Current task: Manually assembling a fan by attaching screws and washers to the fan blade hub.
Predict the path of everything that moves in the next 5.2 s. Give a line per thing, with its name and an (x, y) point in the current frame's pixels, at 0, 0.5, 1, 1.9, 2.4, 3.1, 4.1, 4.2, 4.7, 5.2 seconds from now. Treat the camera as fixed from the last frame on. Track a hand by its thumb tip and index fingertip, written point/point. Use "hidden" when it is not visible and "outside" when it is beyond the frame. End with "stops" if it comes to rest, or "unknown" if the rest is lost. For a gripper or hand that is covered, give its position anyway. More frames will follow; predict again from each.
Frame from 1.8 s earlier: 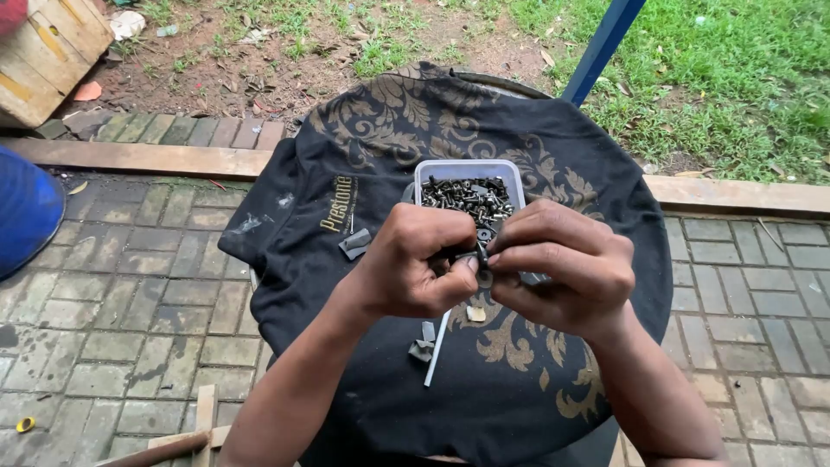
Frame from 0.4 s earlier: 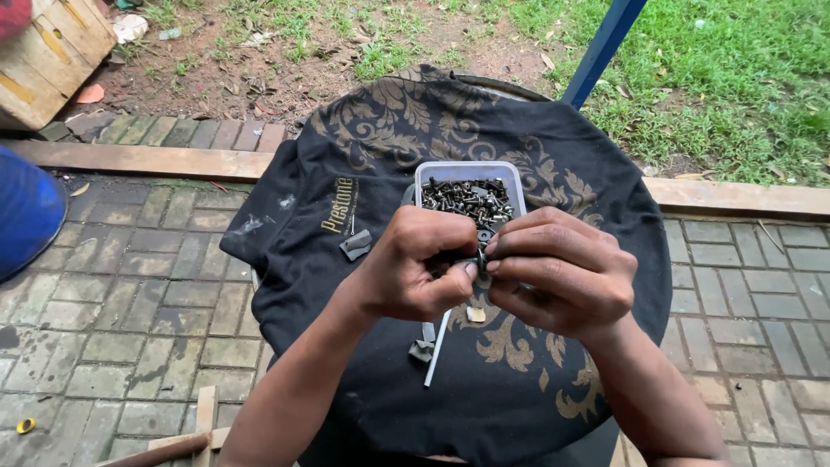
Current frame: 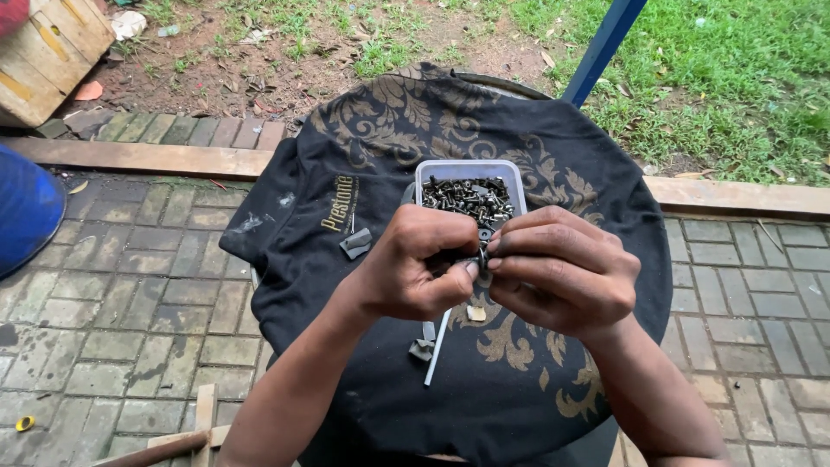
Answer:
left hand: (467, 257)/(466, 275) (468, 257)/(467, 273) (468, 256)/(464, 273) (471, 251)/(462, 266) (477, 251)/(468, 262) (473, 249)/(462, 262) (469, 245)/(465, 257) (470, 245)/(465, 259) (467, 242)/(462, 257) (470, 244)/(457, 262)
right hand: (481, 256)/(493, 275) (483, 248)/(492, 273) (481, 257)/(491, 276) (478, 256)/(493, 266) (495, 229)/(504, 249) (486, 227)/(492, 246) (479, 242)/(489, 258) (483, 239)/(491, 258) (476, 250)/(493, 264) (473, 247)/(490, 261)

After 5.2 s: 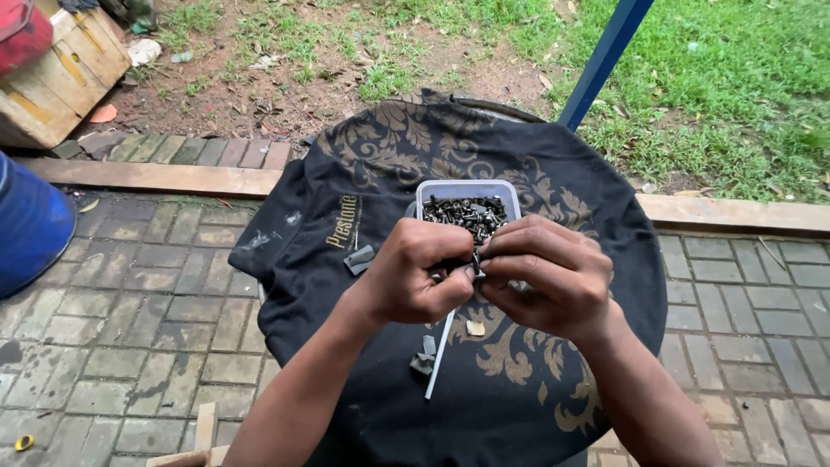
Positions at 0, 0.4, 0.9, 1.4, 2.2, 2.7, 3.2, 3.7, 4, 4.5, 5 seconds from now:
right hand: (469, 264)/(485, 277) (472, 258)/(482, 276) (474, 257)/(484, 276) (469, 261)/(484, 275) (475, 261)/(490, 268) (470, 265)/(484, 268) (472, 258)/(486, 268) (475, 259)/(485, 273) (474, 259)/(486, 270) (472, 260)/(487, 270) (489, 254)/(483, 265)

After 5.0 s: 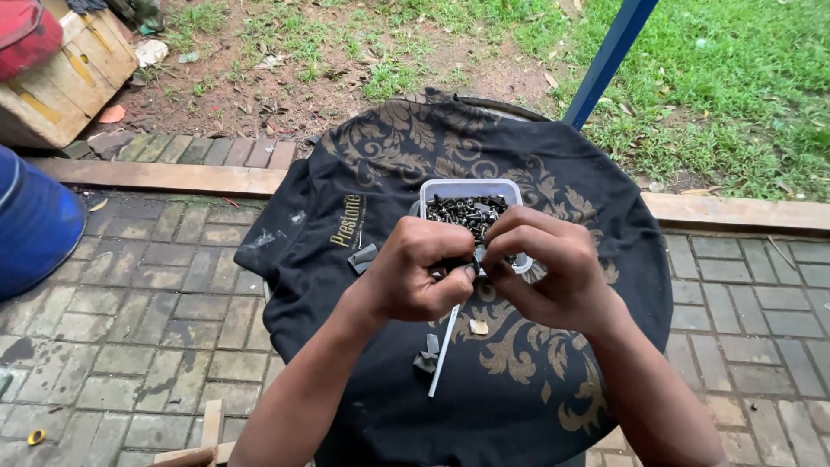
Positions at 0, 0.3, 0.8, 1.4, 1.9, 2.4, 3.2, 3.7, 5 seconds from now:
right hand: (490, 256)/(483, 266) (489, 266)/(487, 273) (488, 268)/(491, 275) (488, 277)/(483, 290) stops

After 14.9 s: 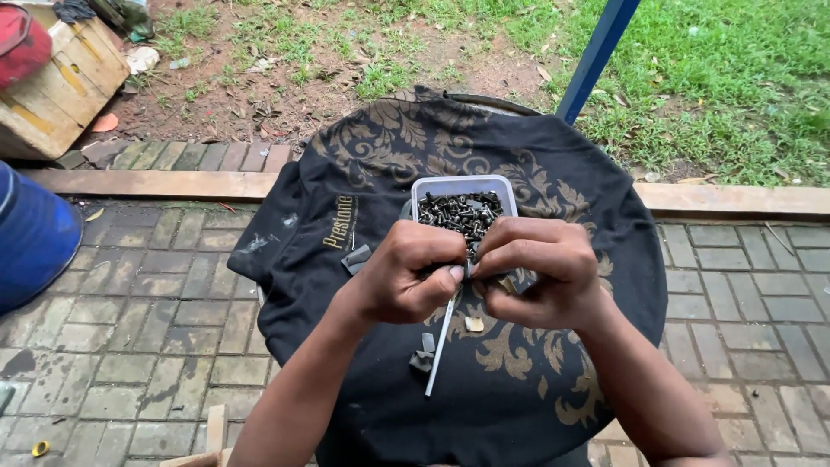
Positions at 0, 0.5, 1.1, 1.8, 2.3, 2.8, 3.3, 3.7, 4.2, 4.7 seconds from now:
small black hub piece with metal screw and washer: (466, 267) (467, 267) (467, 267) (466, 270) (465, 268) (472, 262) (473, 257) (473, 255) (480, 244) (481, 234)
left hand: (457, 263)/(447, 286) (457, 263)/(445, 286) (457, 264)/(450, 287) (457, 264)/(447, 287) (457, 264)/(451, 286) (462, 255)/(438, 283) (467, 244)/(433, 279) (462, 234)/(437, 274) (469, 238)/(469, 258) (472, 236)/(482, 233)
right hand: (480, 275)/(477, 284) (481, 274)/(476, 284) (479, 269)/(479, 281) (479, 278)/(476, 290) (481, 272)/(478, 284) (484, 264)/(484, 276) (484, 265)/(485, 275) (483, 263)/(483, 271) (492, 247)/(495, 247) (489, 241)/(490, 240)

